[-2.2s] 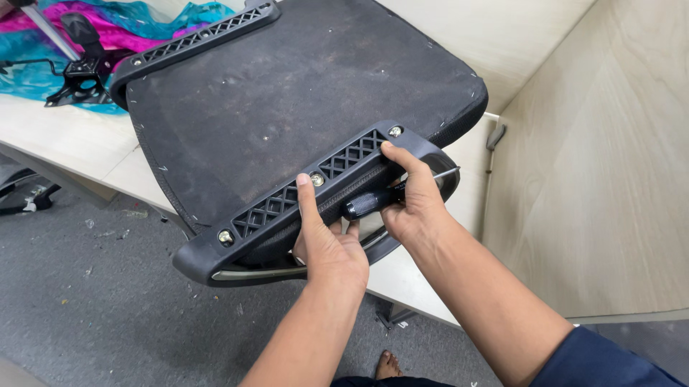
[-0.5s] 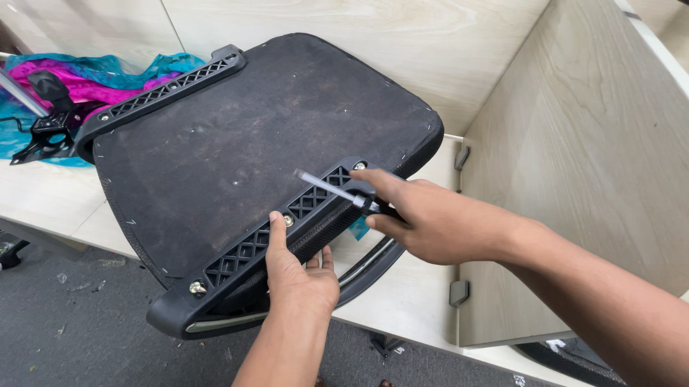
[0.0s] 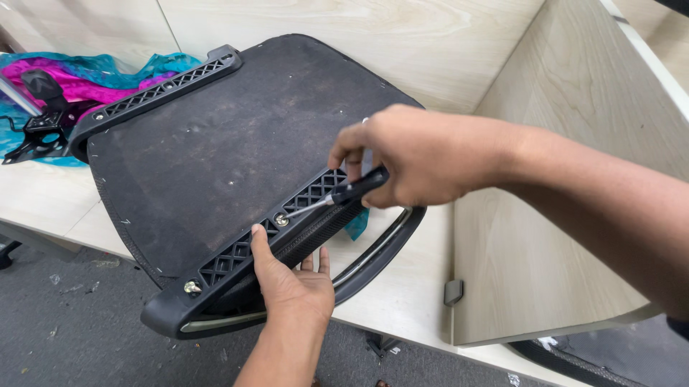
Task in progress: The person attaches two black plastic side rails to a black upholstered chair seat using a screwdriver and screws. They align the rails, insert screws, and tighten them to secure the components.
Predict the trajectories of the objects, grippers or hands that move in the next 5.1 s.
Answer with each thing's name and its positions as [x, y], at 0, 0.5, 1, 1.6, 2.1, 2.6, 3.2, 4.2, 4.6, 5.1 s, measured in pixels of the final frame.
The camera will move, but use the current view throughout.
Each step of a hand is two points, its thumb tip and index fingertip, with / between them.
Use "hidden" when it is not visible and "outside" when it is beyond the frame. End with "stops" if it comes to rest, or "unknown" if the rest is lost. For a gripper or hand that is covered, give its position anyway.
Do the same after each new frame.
black-handled screwdriver: [347, 192] [301, 164] [275, 151] [271, 160] [275, 155] [264, 158] [258, 160] [270, 169] [268, 171] [243, 191]
black upholstered chair seat: [250, 154] [253, 157] [252, 162] [247, 164] [246, 161] [244, 160] [245, 163] [248, 165] [251, 167] [240, 176]
silver screw: [281, 220] [283, 224] [282, 228] [282, 228] [281, 229] [280, 228] [279, 228] [282, 238] [282, 244] [265, 257]
left hand: [252, 225]/[280, 237] [268, 225]/[288, 241] [268, 227]/[289, 242] [270, 228]/[294, 247] [269, 227]/[290, 245] [268, 227]/[290, 247] [269, 228]/[291, 247] [267, 227]/[290, 249] [265, 223]/[289, 241] [261, 225]/[284, 242]
right hand: [370, 203]/[340, 171] [302, 172]/[292, 133] [252, 164]/[248, 106] [249, 176]/[244, 118] [263, 168]/[257, 113] [256, 161]/[238, 116] [246, 151]/[202, 97] [266, 155]/[199, 102] [255, 148]/[183, 98] [219, 173]/[160, 137]

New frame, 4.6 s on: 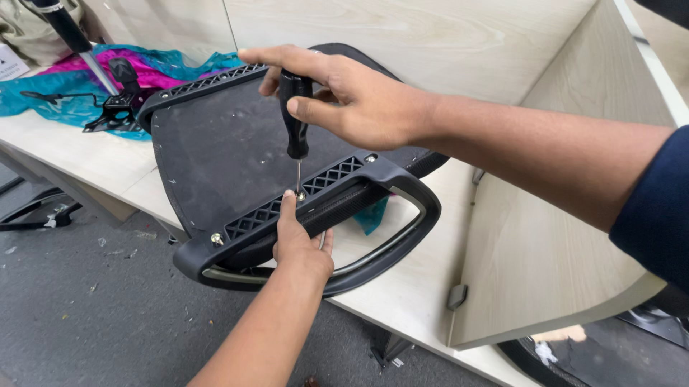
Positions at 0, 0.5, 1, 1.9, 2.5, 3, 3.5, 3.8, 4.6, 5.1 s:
black-handled screwdriver: [297, 129] [275, 141] [258, 144] [284, 130] [285, 133] [293, 125] [282, 129] [291, 127] [294, 126] [287, 127]
black upholstered chair seat: [280, 142] [269, 148] [265, 148] [276, 147] [275, 147] [276, 142] [277, 144] [275, 141] stops
silver screw: [300, 197] [283, 205] [280, 201] [295, 194] [295, 195] stops
left hand: [286, 192]/[305, 214] [283, 193]/[300, 214] [281, 191]/[302, 217] [283, 191]/[290, 203] stops
right hand: [289, 109]/[240, 59] [259, 123]/[218, 87] [241, 139]/[202, 103] [261, 124]/[258, 87] [260, 132]/[252, 94] [278, 114]/[262, 86] [272, 132]/[256, 98] [270, 124]/[270, 85] [282, 113]/[289, 87] [276, 111]/[293, 94]

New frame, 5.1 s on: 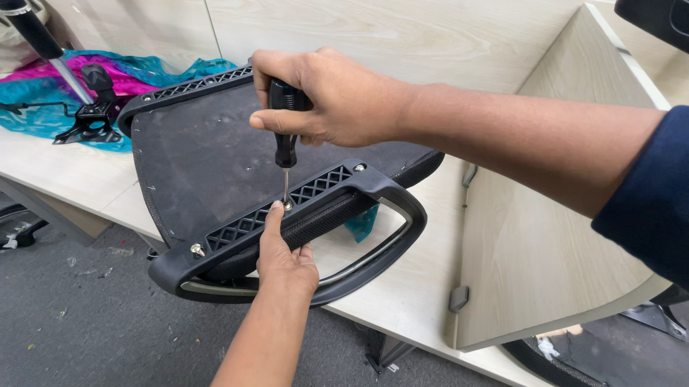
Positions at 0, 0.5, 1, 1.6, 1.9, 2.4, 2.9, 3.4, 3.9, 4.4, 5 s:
black-handled screwdriver: [285, 140] [295, 131] [378, 93] [379, 96] [378, 95] [369, 96] [359, 94] [355, 98] [357, 97] [368, 99] [377, 89]
black plastic side rail with armrest loop: [287, 218] [288, 219] [285, 218] [284, 220] [284, 217] [284, 219] [278, 219] [272, 219] [274, 220] [274, 224] [268, 218]
left hand: [275, 204]/[285, 214] [275, 204]/[285, 216] [275, 205]/[290, 220] [273, 205]/[287, 217] [273, 205]/[287, 219] [272, 204]/[284, 217] [264, 206]/[280, 219] [258, 205]/[271, 215] [263, 208]/[277, 219] [262, 208]/[270, 216] [257, 205]/[270, 216]
right hand: [275, 124]/[291, 108] [273, 103]/[288, 85] [367, 50]/[378, 48] [373, 51]/[382, 46] [371, 58]/[381, 54] [352, 70]/[344, 41] [352, 63]/[320, 19] [349, 70]/[331, 48] [341, 72]/[325, 45] [348, 66]/[365, 58] [365, 63]/[379, 45]

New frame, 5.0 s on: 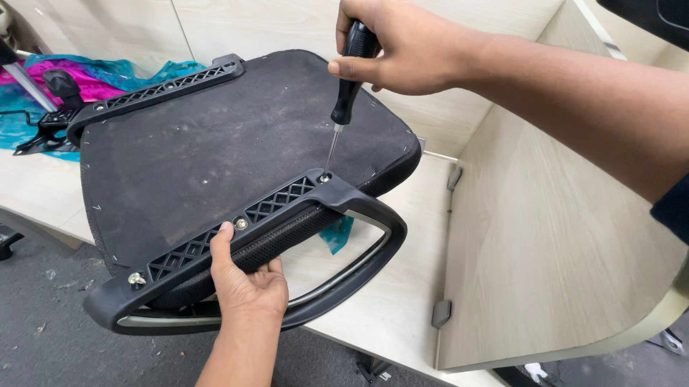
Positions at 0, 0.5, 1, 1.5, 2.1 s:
black-handled screwdriver: [347, 95] [330, 98] [324, 106] stops
right hand: [331, 68]/[346, 47] [311, 74]/[306, 53] [308, 89]/[305, 66] [324, 87]/[287, 53] [306, 76]/[316, 67]

